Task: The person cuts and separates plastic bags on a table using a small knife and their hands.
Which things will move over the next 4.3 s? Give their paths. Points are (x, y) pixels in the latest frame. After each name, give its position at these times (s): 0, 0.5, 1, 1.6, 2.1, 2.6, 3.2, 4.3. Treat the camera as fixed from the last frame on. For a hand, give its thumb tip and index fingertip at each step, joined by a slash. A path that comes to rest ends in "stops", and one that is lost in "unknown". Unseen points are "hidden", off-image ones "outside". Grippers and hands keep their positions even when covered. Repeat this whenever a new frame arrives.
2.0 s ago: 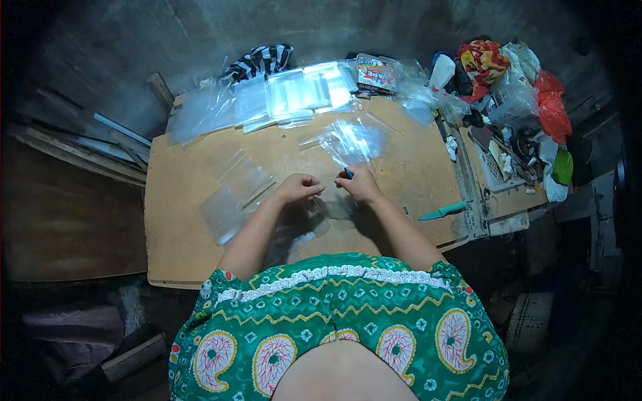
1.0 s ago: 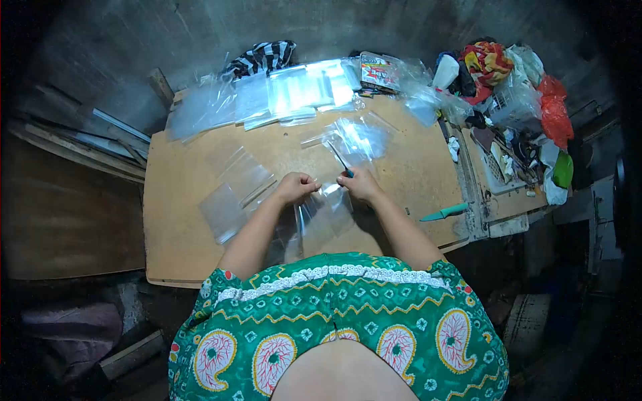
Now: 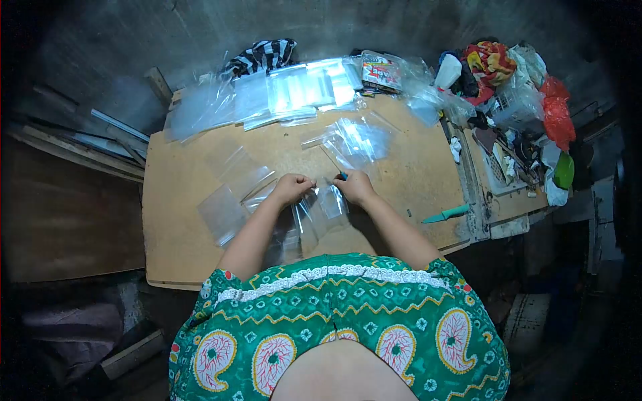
blue utility knife: (342, 174) (341, 175) (333, 181) (342, 185) (354, 201) (362, 223) (362, 223) (344, 168)
long clear plastic bag strip: (273, 213) (272, 212) (263, 205) stops
left hand: (314, 183)/(313, 189) (313, 184)/(310, 188) (301, 181)/(292, 182) (309, 182)/(299, 177) (328, 203)/(330, 188) (325, 200)/(328, 181) stops
right hand: (332, 182)/(340, 182) (333, 182)/(338, 181) (336, 181)/(333, 177) (340, 191)/(330, 174) (353, 212)/(351, 186) (366, 228)/(364, 219) (366, 229)/(365, 219) (343, 174)/(345, 167)

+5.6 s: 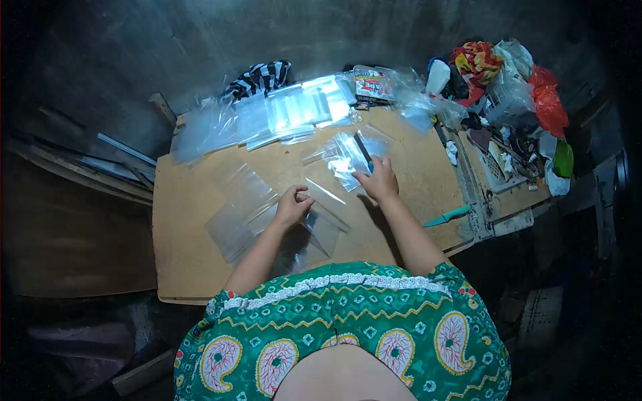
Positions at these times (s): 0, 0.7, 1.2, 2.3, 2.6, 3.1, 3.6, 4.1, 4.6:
blue utility knife: (370, 165) (357, 193) (353, 191) (350, 194) (358, 187) (358, 189) (354, 191) (334, 194) (344, 207)
long clear plastic bag strip: (273, 221) (282, 226) (284, 225) (287, 229) (289, 229) (288, 228) (287, 229) (280, 223) (268, 219)
left hand: (312, 200)/(306, 188) (305, 194)/(311, 194) (318, 201)/(318, 192) (328, 203)/(329, 205) (327, 204)/(324, 208) (324, 203)/(321, 206) (323, 202)/(318, 205) (310, 200)/(305, 200) (306, 201)/(294, 197)
right hand: (361, 169)/(372, 160) (347, 202)/(343, 200) (341, 202)/(346, 195) (340, 201)/(343, 198) (347, 196)/(348, 196) (347, 197)/(348, 198) (343, 197)/(344, 199) (335, 199)/(338, 195) (343, 209)/(333, 196)

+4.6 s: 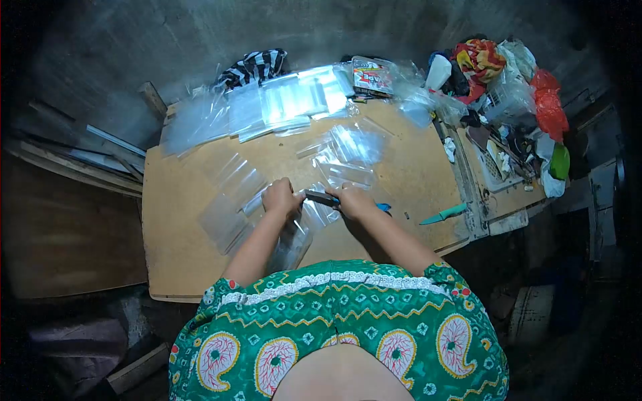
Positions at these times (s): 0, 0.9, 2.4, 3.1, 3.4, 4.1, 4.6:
blue utility knife: (341, 203) (362, 238) (354, 158) (346, 184) (351, 186) (349, 189) (342, 187)
long clear plastic bag strip: (263, 216) (262, 218) (260, 217) (276, 224) (278, 225) stops
left hand: (303, 196)/(289, 192) (319, 209)/(323, 189) (299, 202)/(285, 199) (301, 192)/(299, 195) (305, 186)/(307, 184) (317, 193)/(317, 179) (323, 192)/(320, 186)
right hand: (341, 205)/(330, 192) (364, 244)/(364, 228) (350, 165)/(356, 159) (333, 190)/(333, 181) (338, 191)/(336, 183) (334, 198)/(334, 188) (329, 199)/(332, 193)

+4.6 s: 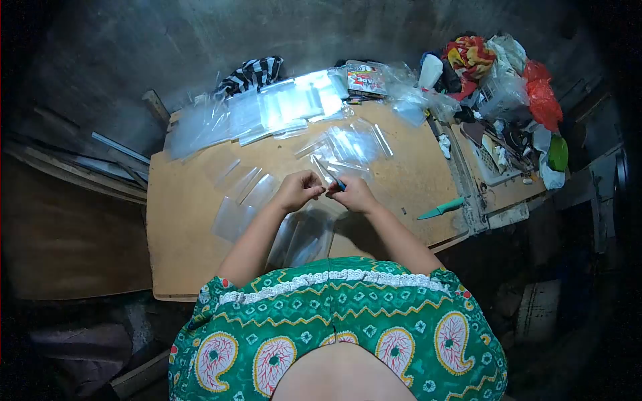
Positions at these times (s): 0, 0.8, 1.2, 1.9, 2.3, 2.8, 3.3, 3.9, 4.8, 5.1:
blue utility knife: (340, 183) (345, 188) (346, 189) (347, 179) (347, 179) (348, 180) (346, 180) (332, 187) (342, 188) (364, 219)
long clear plastic bag strip: (284, 223) (284, 223) (285, 222) (284, 220) (283, 221) (283, 222) (283, 221) (281, 215) (271, 213) (272, 215)
left hand: (321, 189)/(319, 184) (322, 186)/(319, 190) (325, 183)/(323, 188) (322, 190)/(318, 194) (320, 193)/(319, 194) (319, 189)/(317, 195) (317, 192)/(316, 194) (308, 192)/(298, 190) (330, 211)/(330, 194) (325, 208)/(326, 189)
right hand: (328, 196)/(331, 190) (332, 195)/(335, 197) (333, 197)/(334, 198) (335, 184)/(337, 184) (335, 183)/(337, 184) (336, 184)/(338, 186) (335, 186)/(338, 186) (332, 190)/(332, 184) (341, 202)/(333, 175) (365, 229)/(366, 212)

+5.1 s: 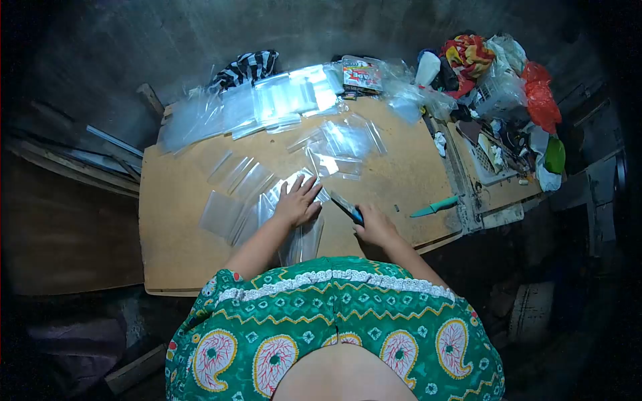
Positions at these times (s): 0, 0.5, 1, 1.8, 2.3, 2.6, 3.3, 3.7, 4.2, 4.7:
blue utility knife: (357, 216) (347, 215) (338, 194) (352, 156) (331, 176) (335, 181) (333, 174) (344, 173) stops
long clear plastic bag strip: (265, 211) (262, 209) (264, 210) (265, 211) (278, 220) (277, 220) (281, 219) stops
right hand: (358, 226)/(359, 208) (351, 220)/(349, 211) (338, 196)/(337, 188) (344, 161)/(352, 156) (319, 182)/(319, 182) (326, 190)/(322, 189) (320, 183)/(324, 180) (332, 182)/(337, 182) stops

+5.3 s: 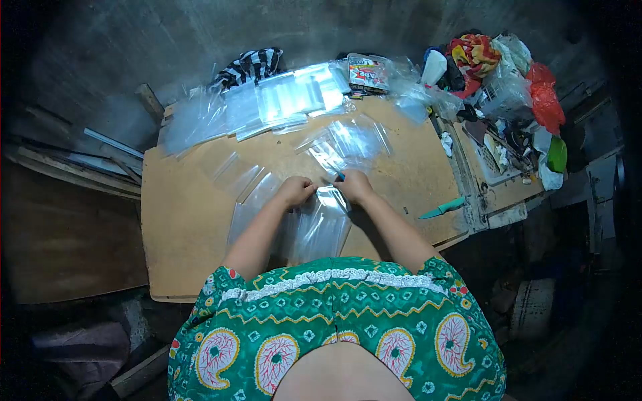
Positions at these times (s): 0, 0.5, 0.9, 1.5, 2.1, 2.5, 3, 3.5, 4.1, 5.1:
blue utility knife: (341, 178) (337, 184) (341, 182) (365, 210) (343, 202) (336, 176) (344, 175) (326, 161) (271, 226) (303, 192)
long clear plastic bag strip: (293, 219) (290, 216) (285, 217) (279, 214) (278, 213) (278, 214) (287, 220) (277, 225) (161, 210) (187, 217)
small clear plastic bag: hidden hidden hidden hidden hidden (363, 174) (353, 165) (342, 163) (320, 164) (320, 164)
left hand: (315, 188)/(309, 193) (306, 187)/(294, 187) (319, 193)/(318, 186) (323, 197)/(326, 180) (326, 199)/(323, 177) (325, 200)/(320, 176) (299, 199)/(281, 188) (265, 183)/(263, 182) (68, 189)/(69, 188) (236, 183)/(244, 183)
right hand: (334, 183)/(339, 182) (340, 190)/(335, 183) (341, 190)/(328, 174) (361, 219)/(364, 198) (345, 207)/(345, 199) (337, 180)/(338, 173) (339, 181)/(347, 169) (316, 166)/(324, 150) (264, 239)/(269, 215) (285, 197)/(287, 193)

